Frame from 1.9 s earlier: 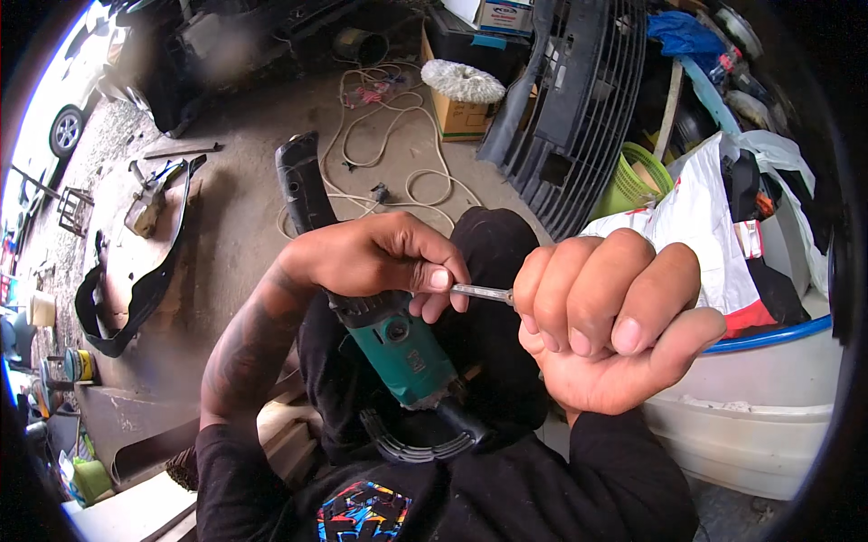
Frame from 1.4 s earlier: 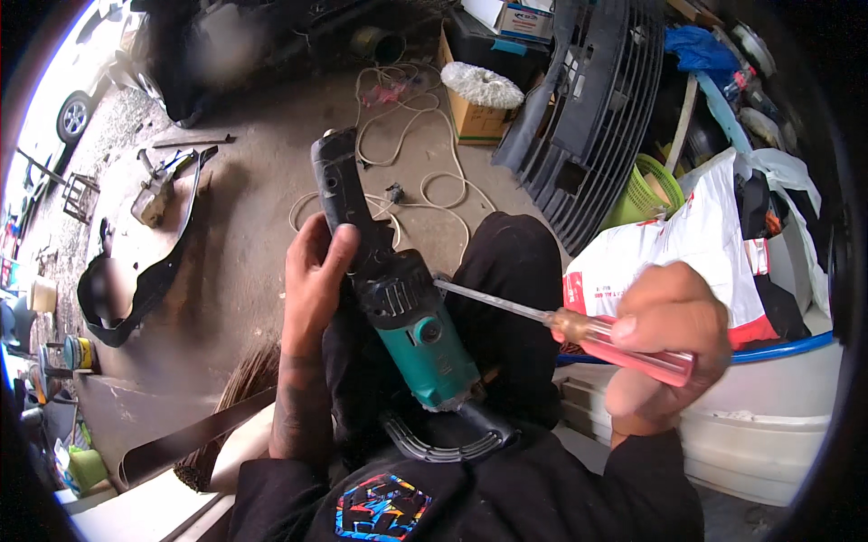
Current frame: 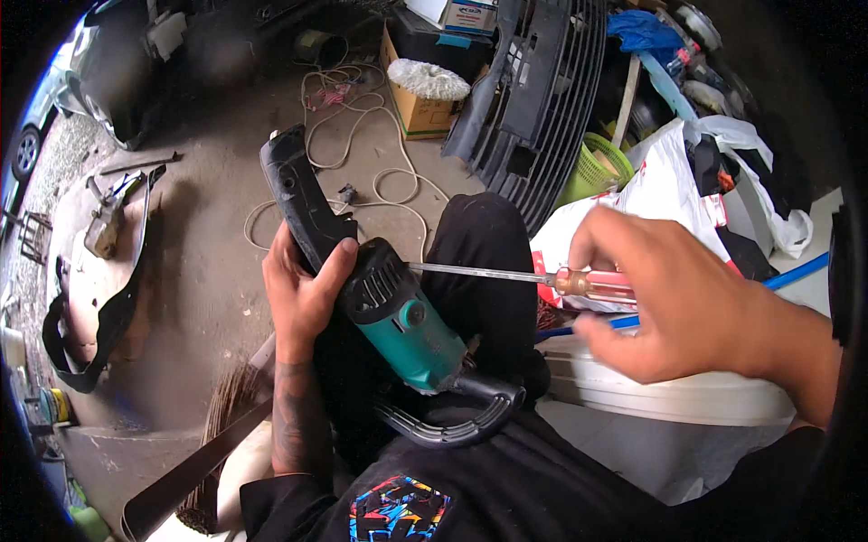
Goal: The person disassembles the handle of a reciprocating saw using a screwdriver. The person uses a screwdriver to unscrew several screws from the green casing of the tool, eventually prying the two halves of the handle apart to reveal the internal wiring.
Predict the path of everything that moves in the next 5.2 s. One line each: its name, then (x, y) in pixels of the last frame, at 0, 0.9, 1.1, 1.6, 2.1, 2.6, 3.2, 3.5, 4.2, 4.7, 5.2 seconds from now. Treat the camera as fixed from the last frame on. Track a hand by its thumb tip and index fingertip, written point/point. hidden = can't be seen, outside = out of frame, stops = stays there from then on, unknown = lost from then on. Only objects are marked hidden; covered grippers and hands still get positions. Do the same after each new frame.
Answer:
green and black power tool: (384, 293) (383, 295) (381, 294) (380, 296) (375, 296) (377, 294) (371, 297) (370, 298) (360, 298) (286, 341) (209, 385)
red-handled screwdriver: (545, 279) (540, 284) (540, 274) (536, 264) (537, 280) (531, 271) (527, 261) (522, 251) (497, 266) (402, 269) (454, 200)
left hand: (350, 241)/(334, 223) (349, 249)/(328, 223) (350, 247)/(331, 221) (346, 248)/(326, 223) (340, 249)/(322, 229) (348, 249)/(329, 232) (337, 248)/(320, 232) (336, 248)/(318, 232) (326, 251)/(306, 234) (232, 303)/(222, 275) (160, 368)/(153, 346)
right hand: (581, 317)/(598, 301) (590, 311)/(603, 280) (583, 291)/(588, 277) (588, 279)/(576, 250) (589, 296)/(581, 276) (574, 278)/(585, 271) (577, 269)/(574, 256) (554, 268)/(580, 261) (542, 261)/(570, 276) (465, 252)/(462, 221) (457, 211)/(459, 213)

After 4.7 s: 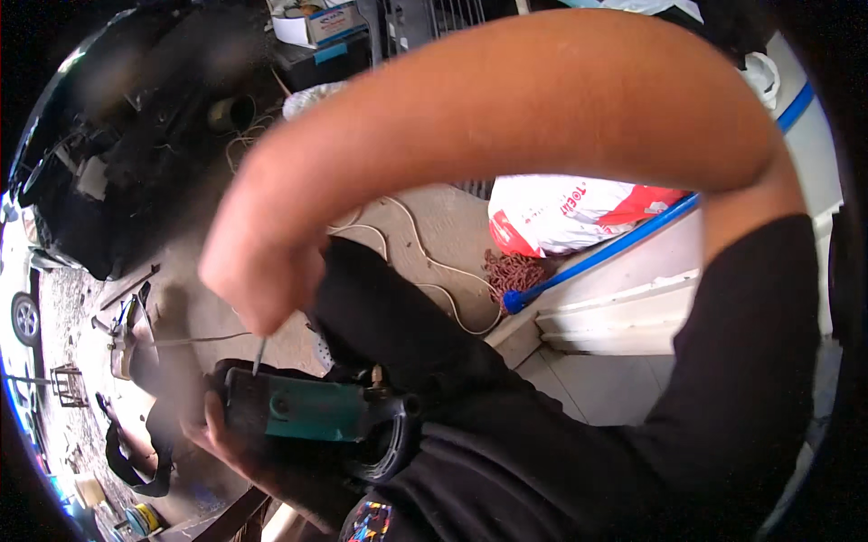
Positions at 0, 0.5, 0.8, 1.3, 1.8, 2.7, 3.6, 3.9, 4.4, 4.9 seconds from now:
green and black power tool: (269, 404) (239, 450) (246, 451) (275, 409) (276, 337) (278, 357) (262, 410) (268, 375) (272, 357) (270, 358)
red-handled screwdriver: (260, 348) (392, 202) (425, 238) hidden hidden hidden (429, 247) (436, 219) (453, 142) (389, 166)
left hand: (207, 395)/(195, 376) (191, 457)/(182, 442) (188, 447)/(181, 431) (210, 405)/(199, 405) (232, 307)/(227, 307) (240, 316)/(234, 325) (207, 385)/(192, 374) (209, 351)/(208, 346) (199, 290)/(215, 296) (154, 272)/(186, 272)
right hand: (306, 310)/(308, 275) (397, 211)/(402, 211) (428, 251)/(431, 242) (408, 251)/(410, 250) (354, 128)/(345, 115) (285, 356)/(253, 352) (430, 264)/(438, 251) (441, 261)/(445, 264) (469, 168)/(460, 159) (403, 182)/(386, 159)

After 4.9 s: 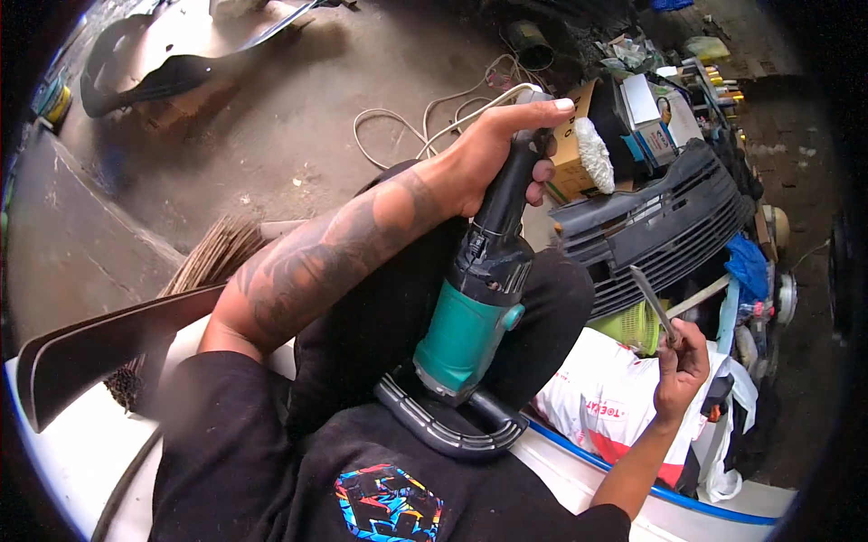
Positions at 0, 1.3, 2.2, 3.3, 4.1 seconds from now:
red-handled screwdriver: (669, 329) (639, 347) (637, 361) (629, 353) (620, 360)
left hand: (570, 100)/(555, 137) (553, 187)/(540, 167) (549, 186)/(536, 167) (544, 186)/(535, 167) (543, 189)/(531, 172)
right hand: (662, 343)/(672, 325) (673, 376)/(681, 340) (668, 405)/(695, 367) (658, 393)/(677, 359) (644, 404)/(651, 362)

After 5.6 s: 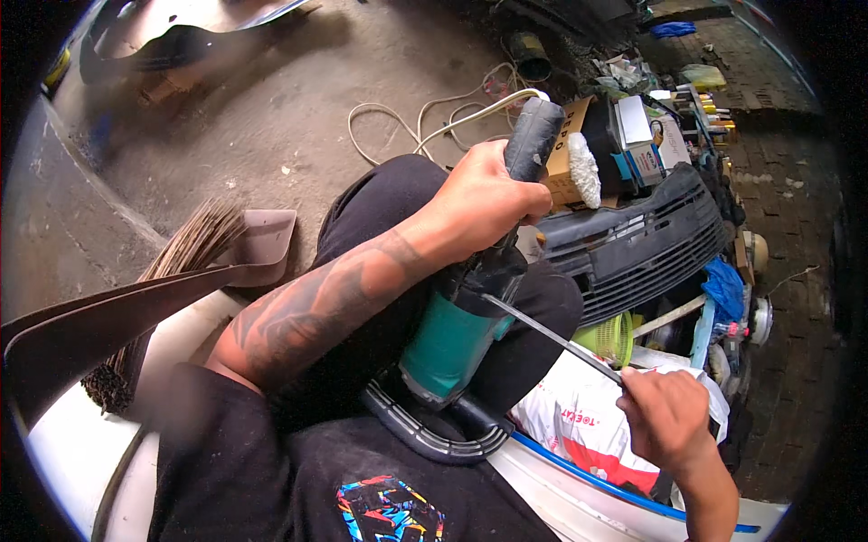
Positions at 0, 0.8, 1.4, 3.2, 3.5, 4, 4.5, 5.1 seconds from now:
red-handled screwdriver: (605, 370) (609, 376) (609, 381) (605, 385) (603, 384) (606, 376) (603, 375) (586, 378)
right hand: (633, 400)/(631, 374) (626, 409)/(638, 378) (620, 416)/(636, 390) (625, 416)/(631, 382) (625, 416)/(619, 380) (626, 417)/(633, 378) (630, 406)/(636, 366) (607, 417)/(606, 380)

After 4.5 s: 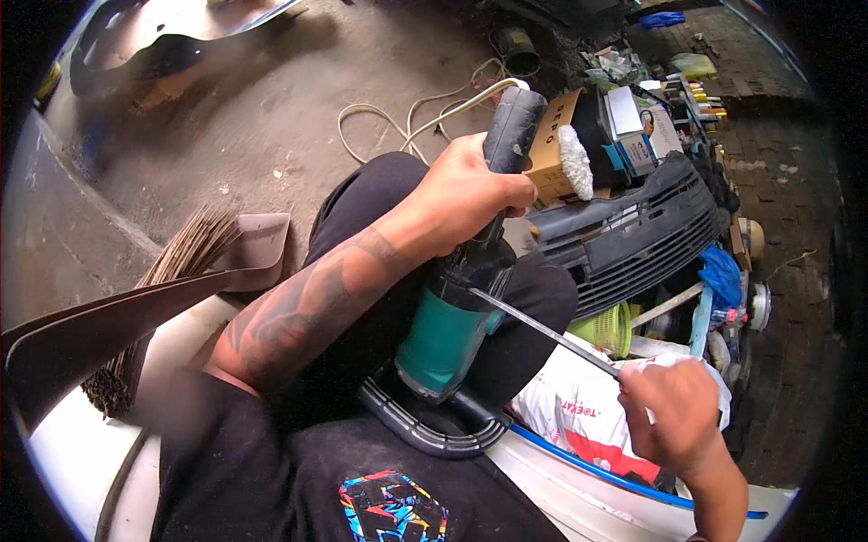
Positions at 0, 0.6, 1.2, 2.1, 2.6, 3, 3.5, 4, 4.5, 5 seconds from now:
green and black power tool: (468, 285) (463, 290) (465, 290) (461, 282) (450, 273) (275, 246) (354, 260) (422, 259) (444, 257) (479, 270)
red-handled screwdriver: (599, 364) (583, 368) (583, 377) (575, 365) (618, 333) (502, 282) (489, 281) (477, 280) hidden hidden
left hand: (531, 196)/(524, 179) (534, 203)/(522, 177) (535, 202)/(525, 176) (531, 177)/(520, 175) (474, 155)/(472, 139) (260, 102)/(273, 103) (352, 81)/(374, 76) (425, 86)/(407, 105) (456, 103)/(430, 100) (509, 140)/(493, 160)
right hand: (628, 394)/(631, 354) (605, 407)/(602, 369) (606, 408)/(593, 371) (603, 402)/(601, 360) (662, 367)/(657, 335) (500, 288)/(505, 287) (469, 272)/(479, 264) (446, 267)/(445, 262) (482, 258)/(484, 260) (603, 233)/(601, 228)

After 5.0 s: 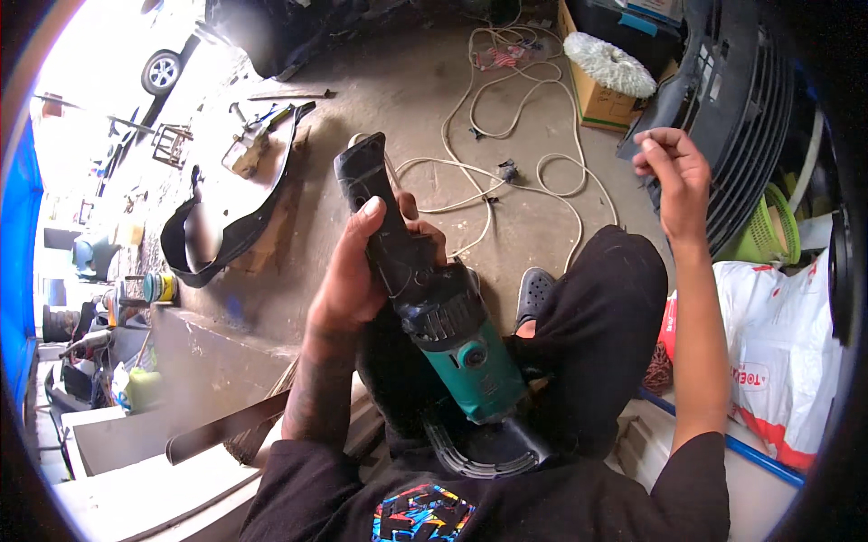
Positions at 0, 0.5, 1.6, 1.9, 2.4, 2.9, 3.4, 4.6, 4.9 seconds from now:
green and black power tool: (443, 316) (431, 332) (431, 335) (430, 334) (453, 317) (496, 351) (444, 333) (426, 343) (428, 341)
small metal screw: (640, 144) (517, 216) (447, 247) (428, 261) hidden hidden hidden hidden hidden
left hand: (373, 196)/(410, 201) (347, 217)/(388, 234) (401, 301)/(389, 261) (397, 300)/(386, 257) (404, 208)/(416, 240) (395, 80)/(510, 157) (287, 131)/(373, 169) (273, 158)/(325, 204) (268, 159)/(321, 206)
right hand: (649, 142)/(643, 136) (523, 228)/(520, 214) (453, 257)/(452, 237) (448, 264)/(438, 255) (466, 308)/(436, 261) (552, 291)/(459, 281) (459, 253)/(421, 243) (422, 317)/(380, 272) (423, 317)/(385, 267)

